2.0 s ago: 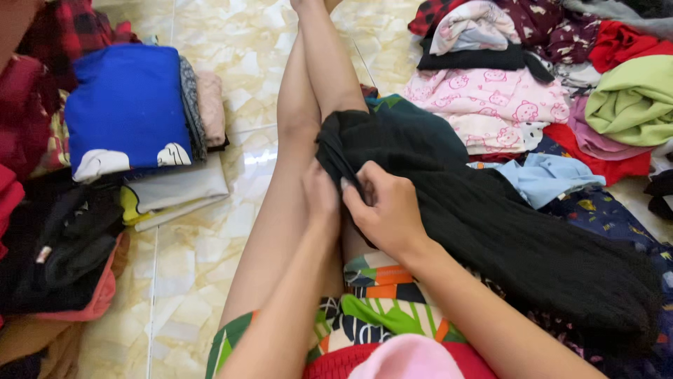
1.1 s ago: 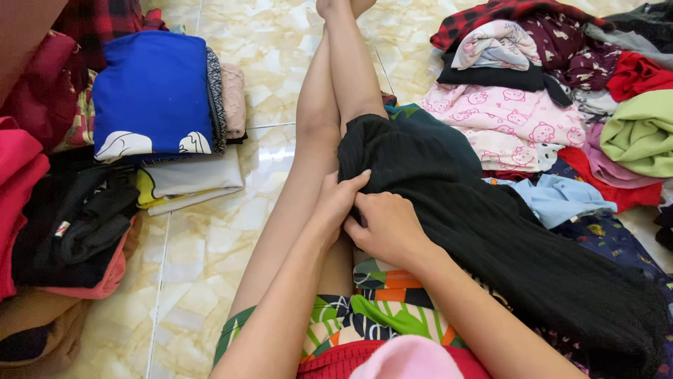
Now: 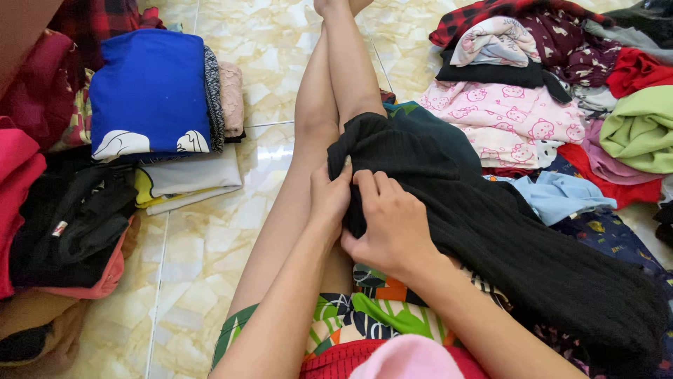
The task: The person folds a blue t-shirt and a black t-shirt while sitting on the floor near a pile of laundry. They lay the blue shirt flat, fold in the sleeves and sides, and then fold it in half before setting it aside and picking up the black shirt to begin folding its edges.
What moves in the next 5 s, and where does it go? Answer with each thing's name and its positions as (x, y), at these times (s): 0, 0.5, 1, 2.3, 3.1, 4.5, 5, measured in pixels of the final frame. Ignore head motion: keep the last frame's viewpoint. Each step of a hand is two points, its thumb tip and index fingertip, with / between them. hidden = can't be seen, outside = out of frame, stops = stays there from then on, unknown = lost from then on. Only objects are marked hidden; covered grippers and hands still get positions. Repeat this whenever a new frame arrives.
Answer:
black ribbed shirt: (484, 221) (482, 220) (483, 220) (446, 183) (446, 182) (436, 180) (429, 158)
left hand: (352, 161)/(358, 169) (399, 162)/(385, 165) (365, 156)/(373, 173) (262, 149)/(283, 160) (265, 150)/(282, 167) (376, 240)/(373, 207) (377, 159)/(366, 176)
right hand: (346, 237)/(355, 187) (368, 196)/(375, 188) (375, 213)/(387, 201) (381, 200)/(379, 191) (379, 198)/(380, 189) (356, 197)/(350, 198) (358, 196)/(358, 161)

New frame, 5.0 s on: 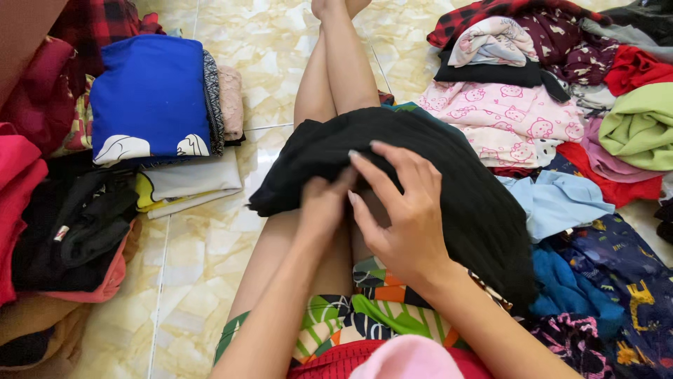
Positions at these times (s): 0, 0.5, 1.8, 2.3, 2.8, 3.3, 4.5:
black ribbed shirt: (426, 158) (390, 159) stops
left hand: (374, 160)/(364, 177) (297, 166)/(292, 158) (301, 164)/(295, 158) (293, 161)/(293, 154) (293, 159)/(294, 154) (293, 159)/(294, 153) (283, 157)/(298, 161)
right hand: (355, 197)/(354, 162) (351, 222)/(331, 179) (349, 226)/(330, 180) (362, 223)/(332, 180) (336, 219)/(330, 179) (336, 219)/(330, 180) (361, 214)/(334, 177)

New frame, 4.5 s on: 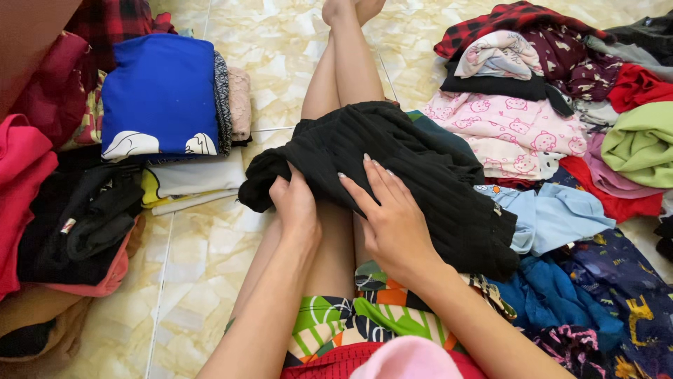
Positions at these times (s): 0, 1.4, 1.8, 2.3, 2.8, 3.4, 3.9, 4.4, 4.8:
black ribbed shirt: (400, 165) (400, 166) (381, 176) (395, 182) (374, 175) (348, 174) (358, 172) (379, 66) (362, 160)
left hand: (293, 159)/(306, 164) (301, 152)/(317, 156) (295, 157)/(309, 159) (298, 153)/(314, 159) (257, 132)/(269, 162) (71, 196)/(86, 196) (260, 188)/(258, 188) (168, 26)/(178, 26) (201, 158)/(167, 153)
right hand: (368, 218)/(343, 181) (350, 216)/(345, 193) (433, 171)/(435, 164) (440, 190)/(439, 199) (433, 155)/(430, 161) (575, 153)/(572, 151) (448, 176)/(439, 167) (592, 91)/(574, 75) (496, 199)/(490, 195)

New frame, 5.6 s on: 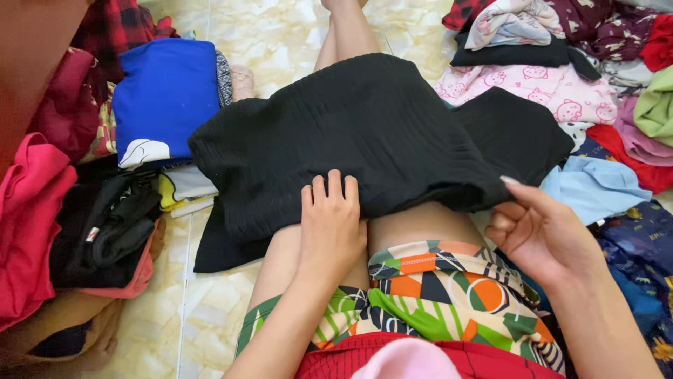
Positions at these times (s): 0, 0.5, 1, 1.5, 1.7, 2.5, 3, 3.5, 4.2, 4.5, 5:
black ribbed shirt: (357, 142) (354, 145) (352, 146) (348, 149) (346, 149) (374, 130) (353, 161) (349, 149) (348, 69) (347, 50) (360, 92)
left hand: (358, 222)/(348, 195) (428, 232)/(447, 202) (488, 238)/(488, 181) (427, 214)/(449, 200) (436, 209)/(451, 201) (269, 195)/(244, 164) (231, 203)/(236, 231) (261, 189)/(265, 205) (235, 17)/(226, 42) (209, 20)/(185, 23) (348, 180)/(339, 150)
right hand: (507, 189)/(514, 197) (498, 211)/(496, 214) (492, 204)/(513, 222) (464, 233)/(496, 196) (468, 213)/(452, 191) (594, 132)/(587, 121) (486, 141)/(488, 124) (429, 134)/(438, 132) (474, 12)/(485, 7) (486, 20)/(498, 29) (480, 112)/(480, 119)

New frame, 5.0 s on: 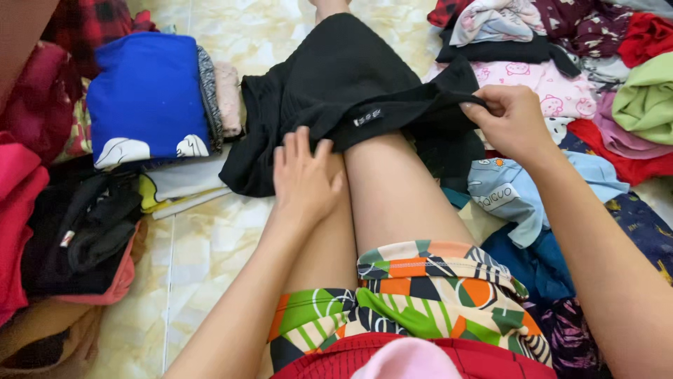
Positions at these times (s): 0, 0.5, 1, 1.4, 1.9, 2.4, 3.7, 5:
black ribbed shirt: (347, 89) (351, 126) (357, 124) (354, 125) (356, 122) (361, 164) (335, 143) (328, 146)
left hand: (335, 179)/(326, 149) (270, 216)/(269, 167) (294, 221)/(294, 206) (295, 221)/(288, 213) (281, 220)/(288, 198) (277, 244)/(248, 260) (347, 194)/(341, 192) (342, 190)/(344, 201)
right hand: (466, 111)/(466, 118) (470, 195)/(465, 180) (441, 196)/(440, 180) (455, 193)/(448, 187) (469, 190)/(456, 176) (503, 173)/(494, 198) (355, 186)/(347, 176) (351, 188)/(339, 199)

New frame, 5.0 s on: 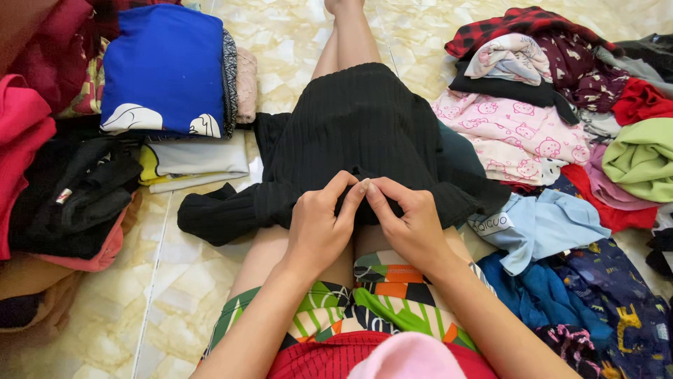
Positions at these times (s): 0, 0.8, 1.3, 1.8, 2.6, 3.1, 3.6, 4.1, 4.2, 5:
black ribbed shirt: (355, 145) (357, 145) (356, 147) (357, 147) (357, 147) (360, 146) (370, 157) (379, 137) (382, 122) (373, 135)
left hand: (363, 189)/(361, 201) (361, 187)/(358, 208) (361, 188)/(359, 205) (362, 188)/(359, 206) (361, 188)/(359, 204) (358, 211)/(342, 196) (264, 177)/(267, 189) (322, 105)/(317, 117) (363, 144)/(357, 135) (372, 177)/(374, 149)
right hand: (371, 190)/(357, 199) (369, 193)/(358, 204) (370, 193)/(358, 205) (370, 193)/(359, 205) (370, 191)/(356, 198) (365, 207)/(367, 178) (471, 177)/(467, 198) (439, 126)/(442, 152) (397, 145)/(408, 166) (381, 172)/(377, 190)

